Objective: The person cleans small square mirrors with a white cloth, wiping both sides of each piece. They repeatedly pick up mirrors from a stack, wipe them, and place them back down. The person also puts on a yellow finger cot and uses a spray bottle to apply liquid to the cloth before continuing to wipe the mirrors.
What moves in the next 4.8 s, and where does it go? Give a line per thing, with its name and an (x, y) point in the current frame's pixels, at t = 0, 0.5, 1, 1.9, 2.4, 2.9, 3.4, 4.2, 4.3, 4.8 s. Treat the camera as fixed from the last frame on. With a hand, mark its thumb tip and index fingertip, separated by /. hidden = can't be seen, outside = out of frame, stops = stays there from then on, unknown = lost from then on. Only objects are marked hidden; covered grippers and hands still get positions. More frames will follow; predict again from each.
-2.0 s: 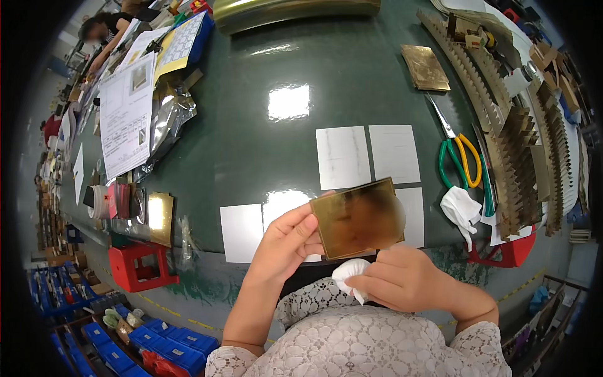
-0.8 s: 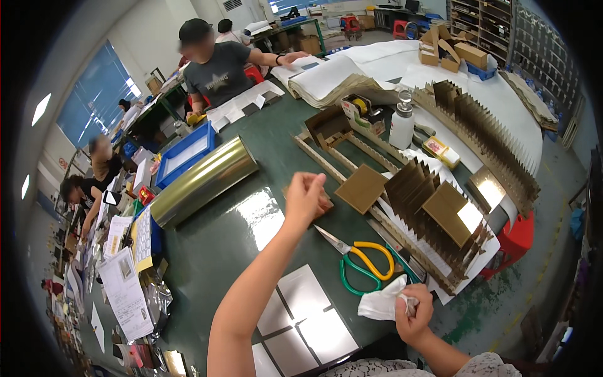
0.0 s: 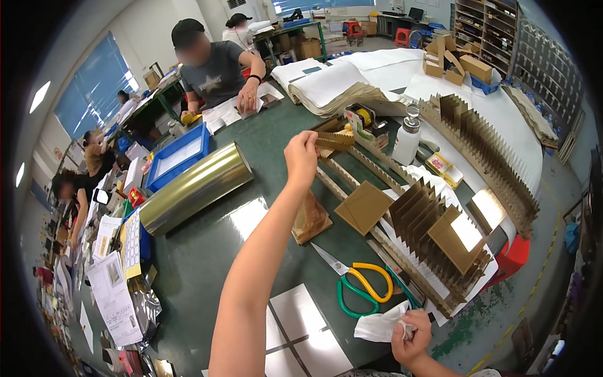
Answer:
square gold mirror: (333, 141) (282, 302) (278, 355) (267, 359) (268, 357) (271, 355) (262, 358) stops
balled white cloth pad: (406, 329) (405, 310) outside outside outside (332, 375) outside (333, 375) (334, 349) (361, 283)
left hand: (314, 133)/(316, 137) (240, 293)/(257, 295) (239, 350)/(254, 351) (232, 360)/(246, 349) (231, 365)/(247, 349) (241, 362)/(255, 345) stops
right hand: (392, 326)/(404, 317) (409, 316)/(411, 309) (337, 357)/(329, 355) (319, 365)/(315, 364) (322, 361)/(316, 360) (325, 358)/(320, 353) (321, 365)/(324, 364) (327, 362)/(334, 361) (337, 342)/(344, 339) (378, 291)/(379, 277)

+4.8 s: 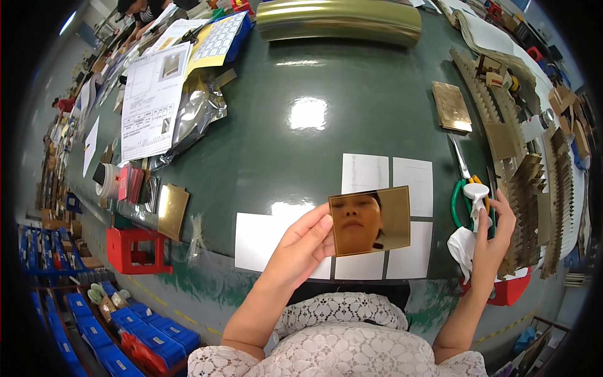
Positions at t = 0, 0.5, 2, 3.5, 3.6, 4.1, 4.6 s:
square gold mirror: (370, 221) (409, 215) hidden hidden hidden hidden hidden
square gold mirror: hidden hidden (524, 88) (369, 211) (367, 217) (372, 214) (367, 215)
left hand: (325, 218)/(346, 202) (374, 244)/(383, 217) (299, 201)/(308, 191) (327, 239)/(334, 204) (320, 238)/(330, 205) (325, 233)/(335, 203) (321, 233)/(332, 205)
right hand: (485, 213)/(493, 201) (385, 245)/(429, 163) (511, 95)/(536, 84) (415, 230)/(427, 177) (429, 230)/(432, 186) (433, 226)/(431, 191) (427, 227)/(424, 194)

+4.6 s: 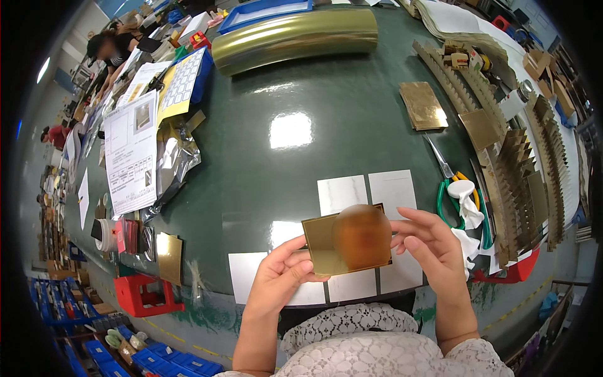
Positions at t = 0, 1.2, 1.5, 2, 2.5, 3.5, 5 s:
square gold mirror: (347, 240) (510, 107) hidden hidden hidden hidden hidden
square gold mirror: hidden hidden hidden (485, 57) (462, 41) (350, 238) (289, 238)
left hand: (306, 264)/(313, 234) (279, 252)/(282, 235) (278, 246)/(282, 231) (281, 238)/(285, 225) (261, 235)/(262, 222) (324, 273)/(317, 240) (251, 272)/(254, 241)
right hand: (409, 242)/(401, 209) (499, 116)/(512, 92) (501, 130)/(512, 106) (473, 66)/(494, 49) (444, 44)/(472, 28) (360, 251)/(380, 151) (518, 124)/(527, 99)

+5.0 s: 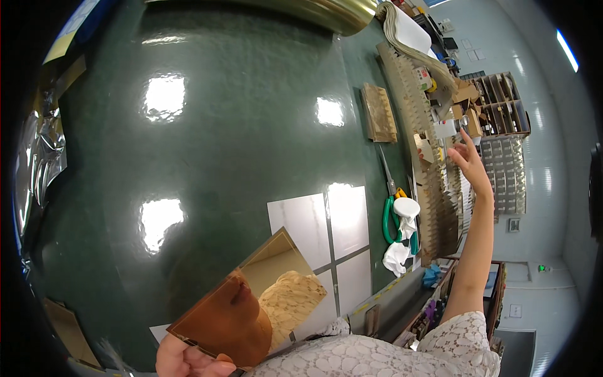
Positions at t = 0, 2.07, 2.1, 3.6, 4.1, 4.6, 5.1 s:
square gold mirror: (249, 302) (334, 285) (338, 288) (331, 289) (335, 292) (330, 286) (328, 274)
balled white cloth pad: (406, 215) (406, 215) (406, 215) (349, 270) (337, 293) (333, 304) (330, 309)
left hand: (228, 370)/(190, 313) (296, 311)/(293, 273) (296, 312)/(294, 274) (306, 313)/(299, 283) (313, 321)/(300, 284) (307, 320)/(298, 281) (302, 314)/(292, 274)
right hand: (450, 150)/(461, 130) (378, 274)/(373, 252) (379, 274)/(377, 251) (363, 279)/(371, 271) (351, 297)/(358, 295) (348, 310)/(354, 310) (347, 313)/(353, 314)

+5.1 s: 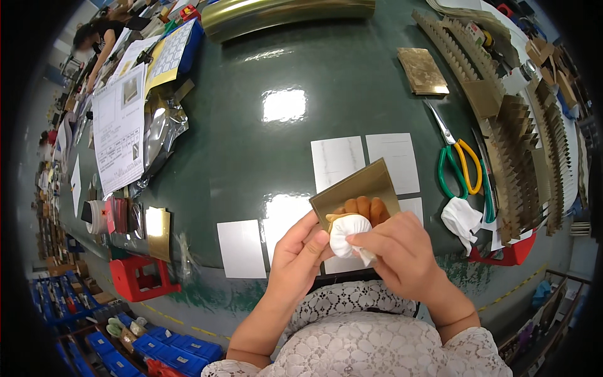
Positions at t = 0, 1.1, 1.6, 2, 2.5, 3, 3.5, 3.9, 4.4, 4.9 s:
square gold mirror: (356, 204) (339, 207) (328, 207) (350, 212) (391, 166) (429, 117) (413, 77) (432, 80) stops
square gold mirror: (541, 177) (541, 177) (541, 177) (541, 177) (541, 177) (541, 177) (541, 177) (540, 175) (541, 181) (405, 237)
balled white cloth pad: (351, 237) (426, 194) (481, 169) (460, 176) stops
left hand: (323, 233)/(329, 202) (299, 228)/(308, 201) (286, 227)/(292, 202) (306, 229)/(310, 201) (347, 171)/(351, 149) (410, 118)/(407, 111) (397, 69)/(381, 58) (383, 107)/(379, 85) (331, 172)/(326, 131) (375, 269)/(381, 178)
right hand: (371, 251)/(359, 236) (434, 204)/(437, 192) (481, 180)/(488, 176) (466, 194)/(477, 182) (519, 220)/(535, 210) (526, 226)/(541, 219) (535, 214)/(561, 209) (528, 197)/(558, 180) (529, 208)/(564, 177) (416, 273)/(428, 211)

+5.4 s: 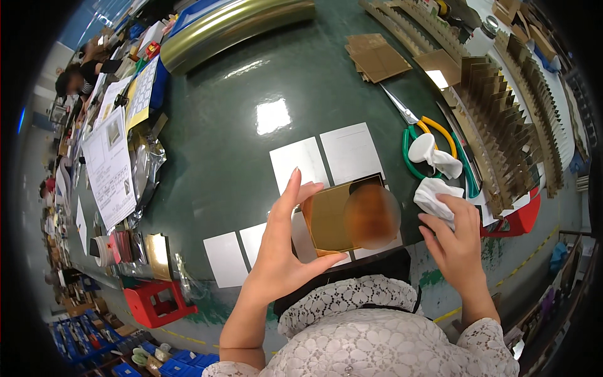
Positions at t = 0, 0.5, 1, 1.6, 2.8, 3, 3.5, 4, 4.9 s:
square gold mirror: (347, 216) (344, 213) (342, 211) (338, 209) (346, 203) (344, 204) (341, 203) (344, 203) hidden
loose white cloth: (436, 198) (430, 191) (437, 195) (450, 185) (404, 202) (403, 194) (427, 169) (437, 179) (445, 198)
left hand: (343, 254)/(296, 168) (343, 253)/(294, 168) (344, 254)/(290, 169) (339, 249)/(286, 171) (347, 241)/(290, 169) (347, 242)/(293, 170) (342, 241)/(291, 170) (343, 241)/(296, 168) (298, 249)/(259, 201)
right hand: (428, 230)/(429, 217) (425, 209)/(431, 189) (423, 205)/(445, 176) (450, 189)/(453, 182) (377, 246)/(370, 224) (380, 233)/(374, 212) (425, 191)/(416, 170) (439, 199)/(436, 179) (409, 95)/(437, 28)

